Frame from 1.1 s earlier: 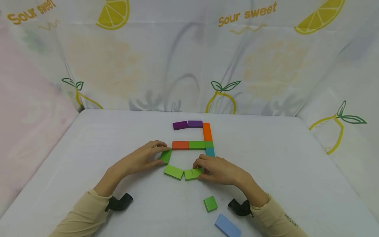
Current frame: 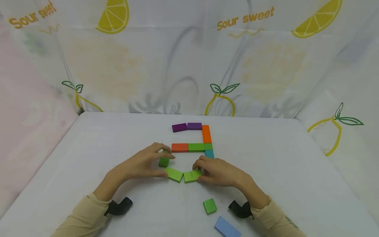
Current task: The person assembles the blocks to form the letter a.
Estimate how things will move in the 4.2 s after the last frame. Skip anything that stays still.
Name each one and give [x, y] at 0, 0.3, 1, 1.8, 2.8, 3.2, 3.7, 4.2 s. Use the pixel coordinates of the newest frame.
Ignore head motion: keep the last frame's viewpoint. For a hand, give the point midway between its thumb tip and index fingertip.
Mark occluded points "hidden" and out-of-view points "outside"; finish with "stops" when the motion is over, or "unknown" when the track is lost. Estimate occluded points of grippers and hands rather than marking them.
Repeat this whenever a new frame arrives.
left hand: [167, 169] [168, 177] [168, 176] [168, 176] [168, 175] [168, 176] [172, 173] [182, 176]
right hand: [193, 177] [197, 175] [196, 177] [196, 178] [196, 178] [196, 178] [197, 178] [205, 191]

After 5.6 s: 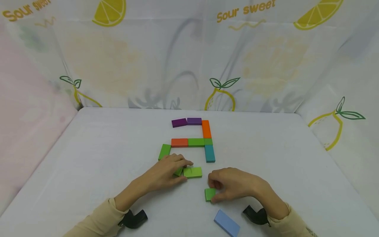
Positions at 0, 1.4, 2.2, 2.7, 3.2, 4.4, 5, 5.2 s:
small green square block: [211, 195] [211, 176] [209, 169] stops
left hand: [187, 173] [186, 174] [185, 175] [186, 174] [187, 174] [176, 172] [162, 153] [163, 154]
right hand: [210, 197] [211, 180] [209, 173] [209, 172] [210, 171] [211, 175] [212, 179] [214, 186]

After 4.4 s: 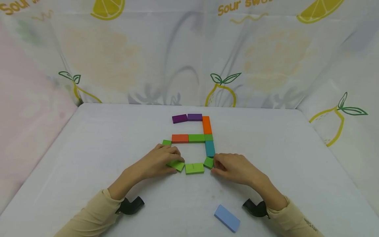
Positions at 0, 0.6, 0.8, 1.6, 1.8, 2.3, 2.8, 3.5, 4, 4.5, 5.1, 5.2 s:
light blue rectangular block: [227, 218] [227, 218] [227, 218] [227, 218] [227, 218] [227, 219] [228, 219] [229, 215] [226, 202] [224, 189] [223, 178] [222, 176]
left hand: [176, 169] [162, 149] [163, 150] stops
right hand: [211, 172] [213, 176] [214, 182] [217, 204] [218, 208] [218, 215] [219, 216] [219, 211] [220, 202] [220, 191] [216, 180] [216, 178]

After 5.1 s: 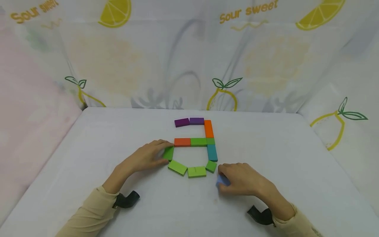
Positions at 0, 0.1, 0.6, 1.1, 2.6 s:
light blue rectangular block: [224, 181] [224, 179] [223, 175] [223, 172] [223, 169]
right hand: [218, 182] [217, 181] [218, 176] [216, 174] [215, 172]

